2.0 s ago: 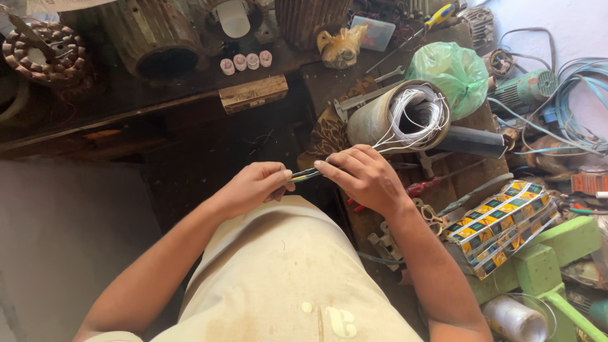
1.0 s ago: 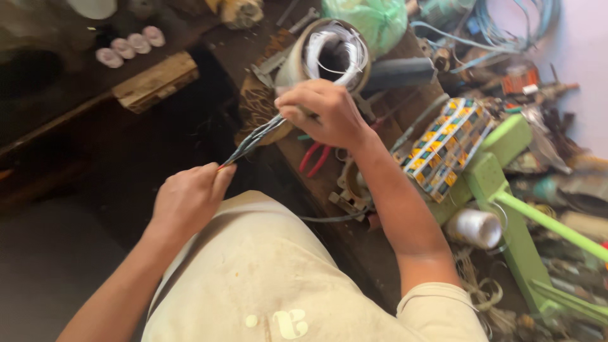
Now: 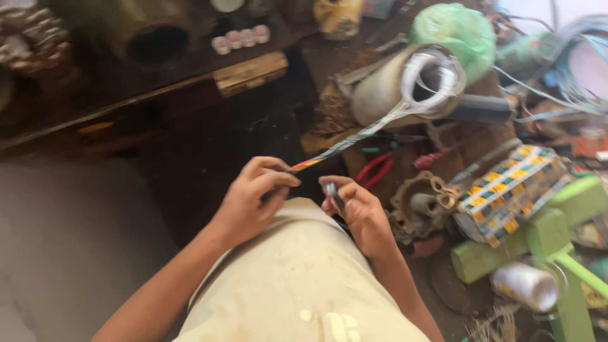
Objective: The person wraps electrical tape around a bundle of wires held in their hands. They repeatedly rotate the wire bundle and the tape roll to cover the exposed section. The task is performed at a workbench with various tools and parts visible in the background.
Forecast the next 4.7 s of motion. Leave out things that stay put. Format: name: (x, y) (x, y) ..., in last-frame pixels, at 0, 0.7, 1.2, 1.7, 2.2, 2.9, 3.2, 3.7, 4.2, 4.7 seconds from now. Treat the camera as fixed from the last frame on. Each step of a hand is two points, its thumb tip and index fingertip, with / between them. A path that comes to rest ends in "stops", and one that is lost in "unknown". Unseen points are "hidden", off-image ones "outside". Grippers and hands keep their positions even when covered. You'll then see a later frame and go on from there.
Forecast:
black electrical tape roll with red core: (333, 197) (311, 192) (305, 171) (301, 161) (303, 187) (311, 183) (298, 164) (303, 143) (316, 166) (294, 129)
bundle of motor lead wires: (337, 148) (329, 149) (331, 147) (339, 147) (332, 155) (330, 155) (335, 152) (317, 159) (333, 148) (312, 144)
left hand: (285, 191)/(294, 185) (286, 176)/(285, 172) (286, 173)/(293, 161) (295, 184)/(288, 172) (289, 183)/(291, 166) (293, 178)/(299, 165) (306, 147)/(303, 167) (302, 173)/(296, 161) (299, 178)/(303, 162) (305, 138)/(291, 146)
right hand: (354, 203)/(337, 205) (310, 208)/(316, 201) (304, 188)/(305, 177) (306, 175)/(315, 158) (320, 191)/(329, 165) (324, 178)/(332, 173) (319, 173)/(325, 177) (326, 164)/(329, 154) (340, 156)/(343, 157) (327, 144)/(313, 138)

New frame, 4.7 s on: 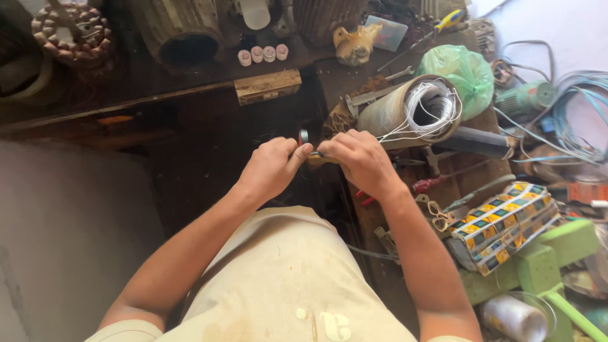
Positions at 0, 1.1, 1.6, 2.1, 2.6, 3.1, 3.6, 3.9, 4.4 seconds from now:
black electrical tape roll with red core: (304, 139) (314, 163) (311, 135) (308, 168) (316, 161) (309, 147) (313, 161) (321, 143) (329, 169)
bundle of motor lead wires: (319, 154) (326, 159) (326, 151) (322, 151) (334, 157) (338, 150) (338, 152) (330, 155) (342, 151)
left hand: (313, 148)/(299, 155) (307, 177)/(310, 149) (314, 139)/(300, 161) (301, 152)/(303, 148) (306, 166)/(314, 161) (316, 148)/(304, 164) (311, 154)/(302, 153) (313, 165)/(310, 158) (311, 163)/(316, 152)
right hand: (333, 156)/(321, 148) (323, 161)/(319, 147) (329, 159)/(331, 139) (326, 156)/(328, 143) (312, 174)/(334, 152) (328, 173)/(338, 170) (315, 176)/(325, 171) (336, 168)/(342, 156) (342, 166)/(349, 163)

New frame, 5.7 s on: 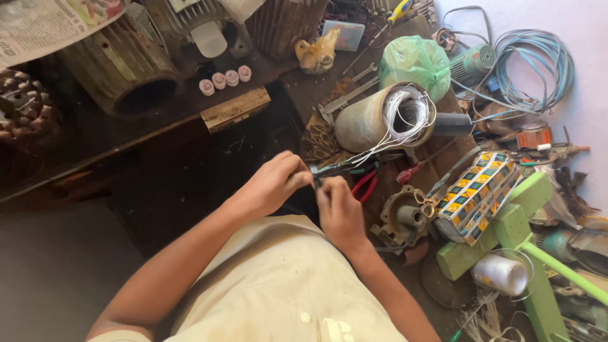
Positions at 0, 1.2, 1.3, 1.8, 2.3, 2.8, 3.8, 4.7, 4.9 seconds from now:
black electrical tape roll with red core: (315, 177) (317, 148) (319, 149) (331, 194) (322, 175) (315, 158) (335, 192) (317, 157) (312, 156)
left hand: (312, 178)/(306, 173) (322, 162)/(313, 155) (316, 162)/(302, 149) (316, 169)/(308, 175) (320, 208)/(316, 179) (322, 167)/(314, 181) (322, 172)/(321, 176) (324, 165)/(322, 180) (323, 164)/(317, 184)
right hand: (320, 190)/(327, 188) (327, 171)/(330, 161) (327, 172)/(331, 161) (340, 185)/(325, 164) (327, 169)/(327, 171) (334, 175)/(334, 164) (331, 186)/(334, 158) (361, 182)/(354, 181) (334, 186)/(333, 178)

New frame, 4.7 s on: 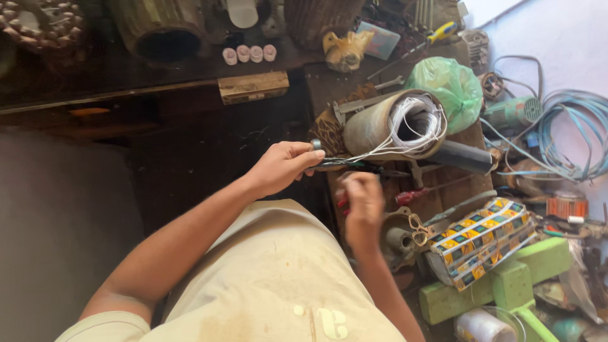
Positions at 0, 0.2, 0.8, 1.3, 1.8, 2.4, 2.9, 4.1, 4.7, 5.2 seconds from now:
black electrical tape roll with red core: (315, 145) (312, 143) (328, 183) (327, 159) (326, 144) (332, 146) (335, 176) (338, 142) (337, 143) (343, 135)
bundle of motor lead wires: (331, 162) (329, 159) (330, 166) (335, 169) (337, 164) (337, 158) (330, 161) (345, 156) stops
left hand: (320, 154)/(316, 171) (320, 154)/(310, 173) (311, 171)/(320, 155) (325, 150)/(315, 170) (330, 156)/(312, 161) (328, 168)/(322, 155) (326, 165)/(327, 142) (342, 148)/(322, 159) (338, 147)/(332, 143) (341, 152)/(336, 148)
right hand: (353, 182)/(347, 180) (326, 181)/(328, 173) (339, 195)/(344, 185) (333, 183)/(343, 183) (331, 176)/(348, 177) (360, 159)/(366, 145) (346, 178)/(354, 175) (346, 172)/(355, 170) (334, 171)/(341, 168) (359, 150)/(361, 139)

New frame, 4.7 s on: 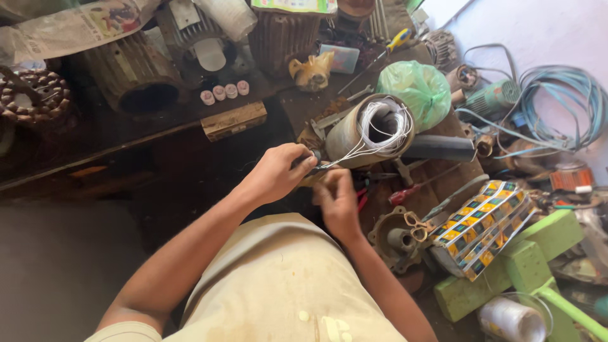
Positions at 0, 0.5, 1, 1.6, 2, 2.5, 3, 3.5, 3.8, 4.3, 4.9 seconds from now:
black electrical tape roll with red core: (314, 157) (318, 148) (329, 170) (335, 180) (336, 182) (333, 153) (336, 144) (345, 164) (337, 149) (336, 145) (334, 140)
bundle of motor lead wires: (321, 166) (324, 164) (319, 163) (327, 164) (341, 173) (340, 164) (338, 161) (332, 160) (342, 158) (338, 148) (328, 153)
left hand: (316, 160)/(311, 158) (320, 165)/(316, 161) (317, 173)/(318, 163) (323, 169)/(325, 158) (341, 165)/(321, 179) (341, 158)/(323, 165) (337, 158)/(323, 163) (335, 172)/(335, 159) (342, 151)/(326, 159) (332, 159)/(329, 152) (333, 160)/(327, 157)
right hand: (319, 183)/(326, 179) (335, 159)/(335, 149) (343, 175)/(348, 168) (346, 176)/(352, 175) (335, 188)/(342, 187) (349, 173)/(355, 168) (357, 157)/(359, 151) (365, 160)/(366, 156) (348, 159)/(347, 145) (348, 153)/(349, 145) (342, 140)/(352, 142)

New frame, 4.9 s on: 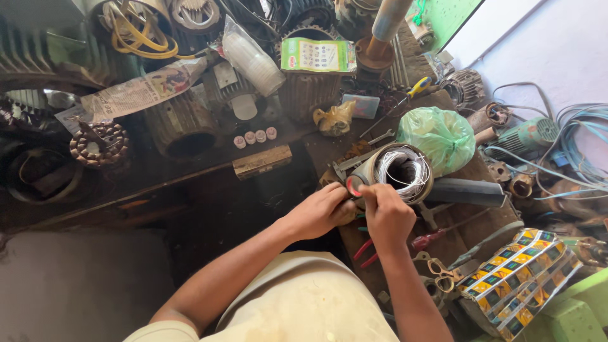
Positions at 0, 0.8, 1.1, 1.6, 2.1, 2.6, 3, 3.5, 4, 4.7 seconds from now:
black electrical tape roll with red core: (355, 185) (365, 205) (368, 184) (371, 191) (367, 206) (383, 270) (357, 243) (317, 257) (316, 256) (303, 248)
bundle of motor lead wires: (350, 199) (360, 198) (364, 200) (363, 202) (365, 198) (364, 201) (329, 215) (332, 232) (321, 234) (319, 234)
left hand: (354, 205)/(348, 202) (359, 200)/(344, 199) (363, 197)/(355, 196) (356, 226)/(361, 209) (356, 190)/(349, 177) (364, 206)/(361, 199) (307, 227)/(307, 218) (309, 249)/(307, 241) (289, 258)/(293, 241) (287, 254)/(293, 237)
right hand: (363, 186)/(373, 187) (369, 211)/(378, 207) (389, 204)/(389, 200) (387, 194)/(387, 189) (369, 209)/(359, 196) (397, 291)/(369, 268) (357, 262)/(355, 251) (316, 271)/(319, 258) (315, 266)/(317, 262) (297, 259)/(305, 255)

